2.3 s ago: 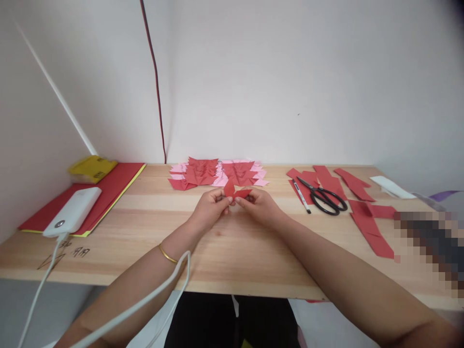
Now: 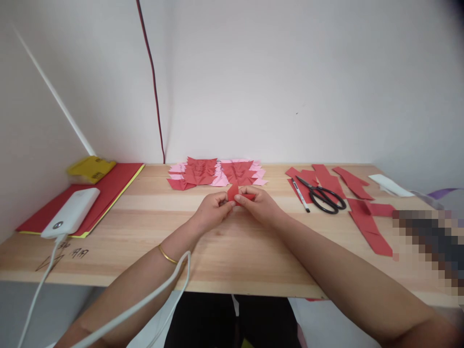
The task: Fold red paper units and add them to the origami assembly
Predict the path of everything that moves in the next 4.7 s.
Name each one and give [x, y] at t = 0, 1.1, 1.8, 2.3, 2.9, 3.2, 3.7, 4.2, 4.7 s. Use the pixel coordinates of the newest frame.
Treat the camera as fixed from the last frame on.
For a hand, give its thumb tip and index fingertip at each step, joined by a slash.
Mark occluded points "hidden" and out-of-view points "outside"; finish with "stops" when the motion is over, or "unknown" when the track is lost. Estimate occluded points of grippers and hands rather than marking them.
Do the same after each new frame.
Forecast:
left hand: [238, 202]/[231, 210] [236, 200]/[232, 211] [231, 194]/[230, 204] [233, 195]/[229, 202] [230, 197]/[231, 188] [230, 197]/[227, 195] [237, 200]/[230, 204] [238, 204]/[234, 207] [237, 201]/[235, 200]
right hand: [236, 198]/[237, 202] [238, 196]/[239, 202] [237, 199]/[238, 204] [235, 201]/[237, 204] [240, 192]/[240, 179] [240, 192]/[237, 192] [235, 199]/[237, 201] stops

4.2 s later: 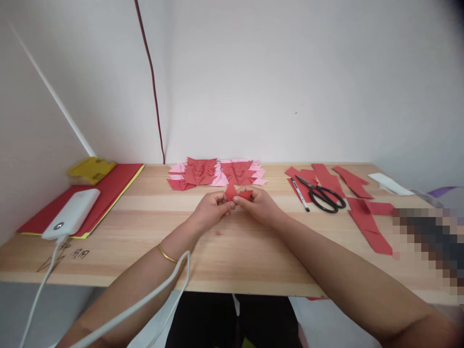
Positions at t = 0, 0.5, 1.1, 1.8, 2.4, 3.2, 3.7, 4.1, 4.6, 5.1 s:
right hand: [235, 199]/[237, 202] [236, 202]/[234, 200] [239, 205]/[234, 203] [238, 207]/[238, 208] [241, 208]/[237, 209] [241, 205]/[240, 206] [236, 202]/[235, 200] stops

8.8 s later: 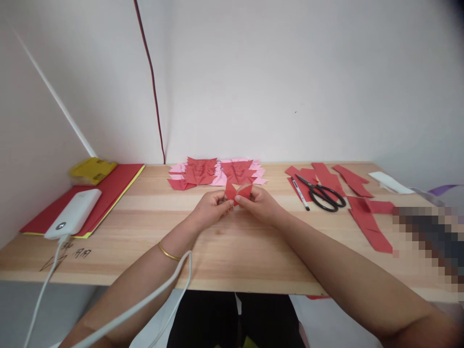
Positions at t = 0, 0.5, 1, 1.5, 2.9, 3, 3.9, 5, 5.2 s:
left hand: [237, 202]/[231, 208] [237, 204]/[230, 211] [234, 201]/[226, 206] [232, 197]/[227, 204] [237, 201]/[236, 199] [235, 199]/[234, 197] [234, 198]/[233, 197] stops

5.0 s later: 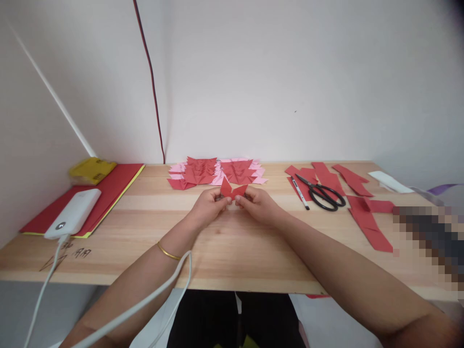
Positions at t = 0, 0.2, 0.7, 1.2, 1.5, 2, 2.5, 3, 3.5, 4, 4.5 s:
left hand: [234, 200]/[233, 198] [233, 199]/[231, 198] [234, 199]/[230, 200] [233, 202]/[232, 200] [232, 200]/[227, 202] [234, 203]/[231, 205] [234, 202]/[230, 208] [235, 201]/[230, 207] [235, 201]/[229, 205] [235, 200]/[230, 203] [232, 200]/[227, 205]
right hand: [237, 198]/[233, 200] [236, 196]/[235, 201] [240, 193]/[237, 184] [240, 200]/[234, 199] [239, 200]/[237, 202] [239, 200]/[238, 199] [238, 199]/[238, 198] [239, 197]/[242, 193] [239, 198]/[241, 192] [238, 201]/[238, 190] [237, 200]/[236, 191]

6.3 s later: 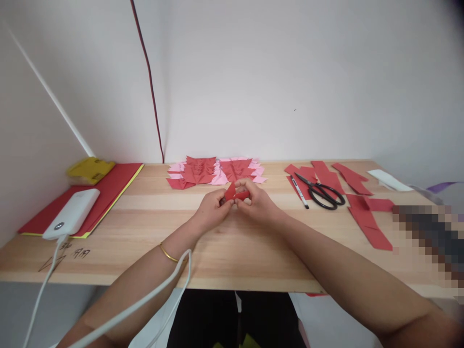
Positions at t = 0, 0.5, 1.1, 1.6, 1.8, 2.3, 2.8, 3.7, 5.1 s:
right hand: [238, 202]/[234, 186] [239, 200]/[235, 185] [239, 199]/[236, 185] [239, 198]/[238, 183] [239, 198]/[238, 184] [244, 190]/[244, 182] [237, 197]/[238, 185] [237, 200]/[233, 191] [241, 202]/[233, 193]

